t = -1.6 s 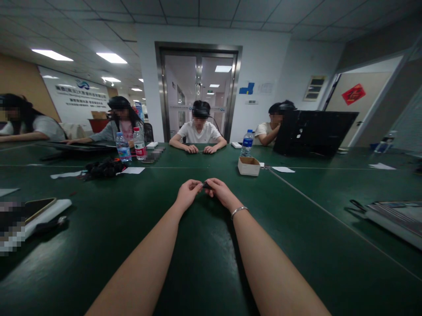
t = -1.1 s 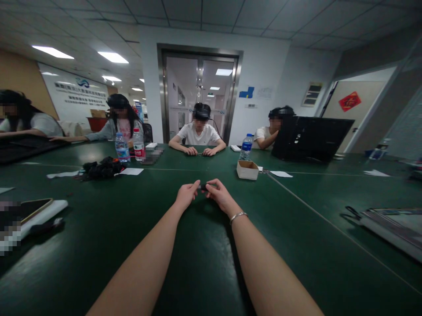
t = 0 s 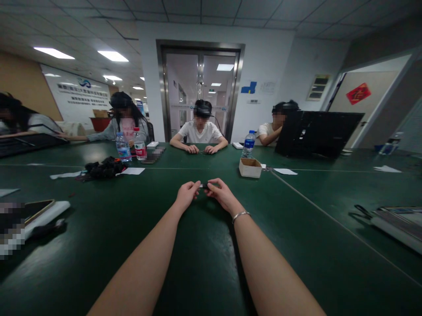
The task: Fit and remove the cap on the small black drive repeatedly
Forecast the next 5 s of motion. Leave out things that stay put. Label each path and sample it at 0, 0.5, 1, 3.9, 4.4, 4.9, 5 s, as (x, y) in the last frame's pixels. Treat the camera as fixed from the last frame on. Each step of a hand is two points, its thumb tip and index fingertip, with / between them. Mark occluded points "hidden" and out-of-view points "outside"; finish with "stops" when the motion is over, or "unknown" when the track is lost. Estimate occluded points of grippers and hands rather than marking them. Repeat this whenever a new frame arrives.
left hand: (201, 181)/(198, 190) (202, 182)/(199, 189) (205, 186)/(201, 186) (285, 304)/(287, 263) unknown

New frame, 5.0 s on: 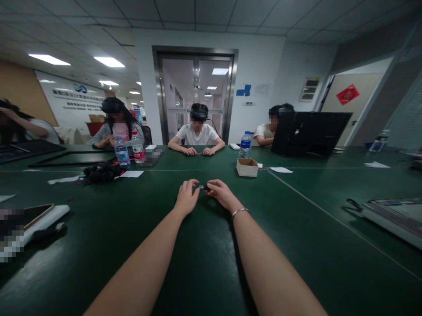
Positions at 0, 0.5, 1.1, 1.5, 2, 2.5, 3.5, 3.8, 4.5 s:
left hand: (199, 185)/(201, 183) (199, 188)/(198, 187) (200, 187)/(199, 186) (199, 186)/(200, 187) (199, 185)/(201, 187) (200, 186)/(202, 188) (202, 190)/(200, 186) (201, 186)/(199, 188) (200, 193)/(198, 195)
right hand: (207, 185)/(209, 183) (202, 188)/(205, 184) (203, 187)/(205, 184) (203, 188)/(205, 184) (203, 188)/(204, 184) (203, 188)/(205, 184) (205, 184)/(207, 184) (203, 187)/(202, 184) (207, 189)/(207, 192)

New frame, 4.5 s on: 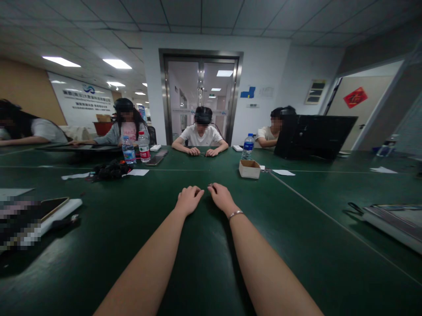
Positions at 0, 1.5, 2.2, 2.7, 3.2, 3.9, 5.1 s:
left hand: (203, 192)/(201, 194) (93, 206)/(96, 206) (164, 194)/(168, 193) (206, 196)/(211, 198) (206, 196)/(211, 200) (206, 195)/(212, 200) (194, 200)/(200, 192)
right hand: (210, 188)/(210, 192) (281, 187)/(283, 189) (291, 191)/(285, 195) (289, 190)/(286, 194) (286, 190)/(292, 188) (291, 199)/(293, 202) (290, 184)/(287, 181)

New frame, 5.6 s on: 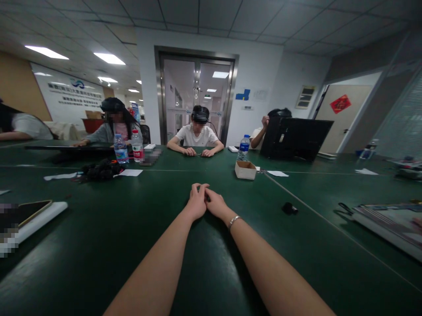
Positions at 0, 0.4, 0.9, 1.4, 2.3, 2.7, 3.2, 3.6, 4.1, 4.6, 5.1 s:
small black drive with metal plug: hidden (211, 195) (206, 197) (202, 197) stops
left hand: (204, 201)/(209, 187) (203, 202)/(202, 188) (201, 198)/(197, 191) (197, 189)/(196, 193) (200, 194)/(197, 193) (201, 194)/(196, 195) (200, 190)/(196, 195) (199, 190)/(196, 194) (200, 193)/(197, 195) (200, 190)/(195, 197) (202, 193)/(199, 194)
right hand: (206, 200)/(200, 196) (207, 197)/(208, 196) (205, 202)/(204, 197) (201, 202)/(199, 197) (202, 201)/(200, 196) (202, 202)/(200, 195) (202, 199)/(199, 194) (202, 196)/(200, 191) (202, 197)/(202, 190) (201, 198)/(202, 191) (203, 189)/(203, 191)

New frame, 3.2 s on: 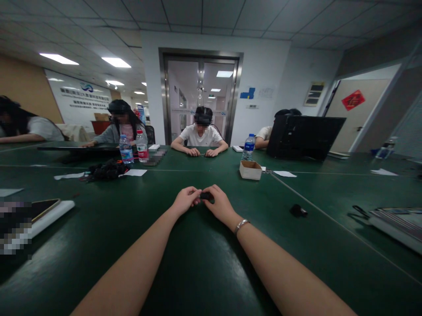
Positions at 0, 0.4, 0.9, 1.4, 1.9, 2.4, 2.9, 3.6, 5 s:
right hand: (205, 200)/(202, 195) (205, 197)/(203, 192) (205, 198)/(205, 191) (204, 198)/(205, 192) (206, 190)/(207, 192) (205, 197)/(206, 191) (204, 198)/(205, 191) (205, 192)/(207, 189) (205, 192)/(208, 195)

